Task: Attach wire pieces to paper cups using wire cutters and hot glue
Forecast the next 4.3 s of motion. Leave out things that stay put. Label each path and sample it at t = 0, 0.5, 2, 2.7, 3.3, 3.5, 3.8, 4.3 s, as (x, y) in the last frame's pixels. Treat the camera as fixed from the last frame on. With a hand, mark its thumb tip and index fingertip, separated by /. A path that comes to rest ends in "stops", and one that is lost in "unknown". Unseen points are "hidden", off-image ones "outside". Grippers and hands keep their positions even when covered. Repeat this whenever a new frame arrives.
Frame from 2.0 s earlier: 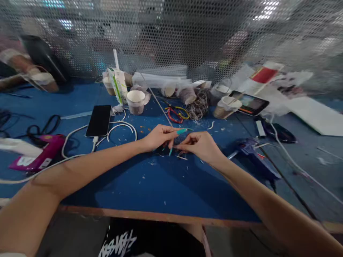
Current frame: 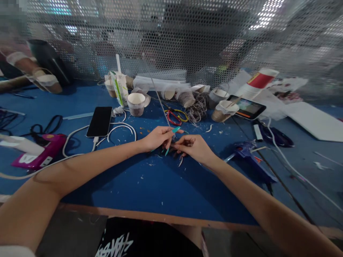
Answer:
thin metal wire: (160, 102) (162, 109) (163, 103) (165, 112) (164, 103) (163, 105) (167, 113) (166, 110)
left hand: (179, 130)/(183, 133) (177, 130)/(183, 134) (178, 133)/(170, 142) (179, 132)/(174, 143) (175, 132)/(171, 142) (173, 131)/(171, 140) stops
right hand: (170, 147)/(175, 147) (171, 145)/(175, 146) (189, 132)/(181, 133) (182, 132)/(178, 140) (181, 133)/(179, 141) (181, 134)/(180, 137) (185, 128)/(187, 124) (169, 117)/(171, 109)

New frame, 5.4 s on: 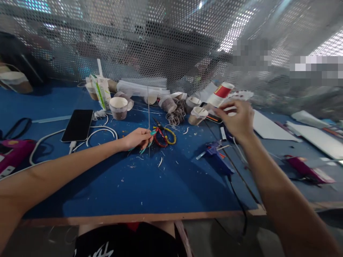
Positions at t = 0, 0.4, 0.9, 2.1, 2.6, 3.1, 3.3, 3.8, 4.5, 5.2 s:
red and yellow handled cutters: (164, 136) (164, 136) (164, 136) (187, 124) (191, 125) (189, 126) (189, 127) (188, 139) (176, 146) (171, 149)
thin metal wire: (149, 118) (150, 117) (150, 119) (154, 130) (157, 153) (157, 153) (157, 153) (157, 153) (143, 138) (141, 138)
twine-wrapped paper cup: (118, 108) (118, 108) (118, 108) (118, 108) (118, 108) (120, 111) (119, 120) stops
left hand: (154, 134)/(151, 141) (154, 134)/(152, 141) (154, 134)/(151, 141) (154, 136)/(154, 139) (151, 131)/(148, 129) (149, 102)/(151, 103) (154, 119)/(152, 116) (146, 141)/(145, 143) (141, 128)/(142, 132) (138, 125)/(139, 129)
right hand: (209, 110)/(216, 110) (215, 116)/(225, 114) (246, 99)/(236, 102) (187, 112)/(181, 119) (199, 106)/(181, 123) (193, 108)/(180, 125) (194, 107)/(180, 126) (184, 116)/(186, 143) (170, 125)/(178, 150) (168, 137)/(177, 154)

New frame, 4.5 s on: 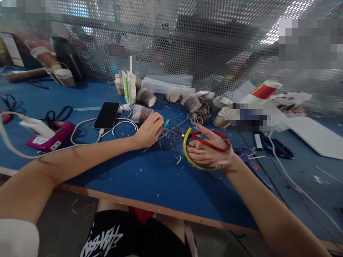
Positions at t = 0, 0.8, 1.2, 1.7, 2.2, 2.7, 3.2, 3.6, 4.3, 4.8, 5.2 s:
red and yellow handled cutters: (201, 146) (196, 148) (189, 148) (186, 150) (183, 151) (184, 152) (184, 151) (184, 151) (185, 154) (204, 145) (196, 142)
thin metal wire: (165, 134) (164, 133) (164, 132) (166, 132) (167, 132) (167, 133) (171, 131) (171, 130) (159, 144) (164, 151) (165, 150)
short piece of twine: (163, 141) hidden hidden hidden hidden hidden hidden hidden (160, 137) (159, 138) (157, 134)
left hand: (162, 124)/(163, 128) (161, 121)/(160, 124) (162, 124)/(161, 127) (164, 126)/(162, 130) (165, 127)/(164, 132) (165, 130)/(163, 135) (166, 132)/(164, 138) (166, 133)/(163, 139) (162, 123)/(161, 129) (161, 122)/(158, 126) (159, 120)/(158, 125)
right hand: (195, 124)/(203, 150) (192, 136)/(202, 154) (182, 135)/(192, 153) (178, 135)/(187, 154) (176, 135)/(187, 151) (177, 137)/(187, 150) (177, 136)/(187, 150) (176, 135)/(187, 150) (178, 136)/(186, 162) (208, 120)/(197, 155) (185, 142)/(191, 142)

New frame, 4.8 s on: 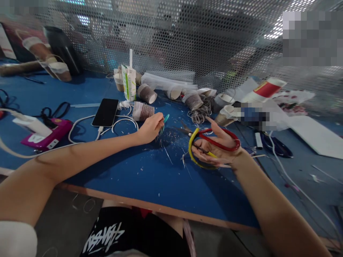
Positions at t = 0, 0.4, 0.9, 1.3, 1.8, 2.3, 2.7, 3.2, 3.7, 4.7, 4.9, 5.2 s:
red and yellow handled cutters: (206, 144) (198, 141) (185, 145) (186, 143) (184, 141) (180, 142) (178, 143) (173, 141) stops
thin metal wire: (166, 150) (166, 149) (170, 146) (170, 144) (169, 151) (162, 153) (162, 153) (153, 149) (151, 152) stops
short piece of twine: (160, 136) (158, 132) (157, 131) (157, 130) (157, 132) (157, 132) (157, 133) (153, 132) stops
left hand: (161, 120)/(159, 124) (160, 117)/(159, 123) (162, 115)/(159, 120) (161, 114)/(161, 118) (163, 116)/(163, 119) (164, 117)/(164, 118) (165, 117)/(166, 120) (164, 116)/(161, 118) stops
right hand: (211, 118)/(199, 154) (186, 141)/(192, 141) (183, 145)/(185, 140) (185, 142)/(185, 135) (185, 141)/(182, 134) (177, 143)/(176, 135) (176, 144)/(177, 138) (173, 142)/(171, 136) (173, 140)/(173, 136) (171, 141)/(175, 138) stops

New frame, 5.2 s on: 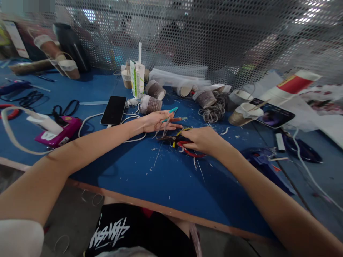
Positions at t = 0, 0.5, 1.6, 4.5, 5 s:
red and yellow handled cutters: (181, 142) (180, 143) (180, 144) (218, 129) (214, 134)
thin metal wire: (159, 152) (159, 153) (158, 154) (174, 173) (174, 173)
left hand: (172, 113)/(174, 117) (174, 114)/(173, 118) (174, 113)/(173, 117) (180, 136)/(198, 141) (162, 126)/(170, 132)
right hand: (181, 142)/(186, 140) (179, 142)/(182, 138) (178, 144)/(183, 141) (209, 126)/(210, 132) (210, 123)/(213, 134)

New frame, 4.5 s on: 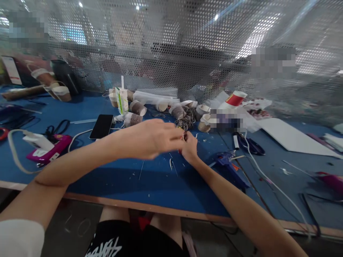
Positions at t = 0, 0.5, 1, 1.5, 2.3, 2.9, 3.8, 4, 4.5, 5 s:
red and yellow handled cutters: (185, 135) (182, 139) (183, 139) (184, 139) (185, 137) (182, 144) (179, 147) (178, 146) stops
thin metal wire: (141, 170) (141, 170) (147, 160) (158, 159) (140, 114) (157, 131) (156, 118) (157, 120) (156, 125) (156, 127)
left hand: (153, 142)/(167, 144) (144, 136)/(150, 141) (146, 139)/(150, 142) (149, 148)/(163, 138) (142, 75)/(144, 79) (160, 134)/(161, 132) (158, 129)/(155, 127) (157, 132)/(159, 126) (158, 134)/(161, 130) (159, 136)/(162, 131)
right hand: (179, 133)/(180, 137) (178, 130)/(182, 138) (179, 129)/(182, 136) (181, 128)/(180, 137) (185, 126)/(182, 135) (175, 131)/(174, 141) (167, 141)/(175, 147) (166, 141)/(175, 147) (164, 142)/(174, 149) (163, 142)/(173, 148)

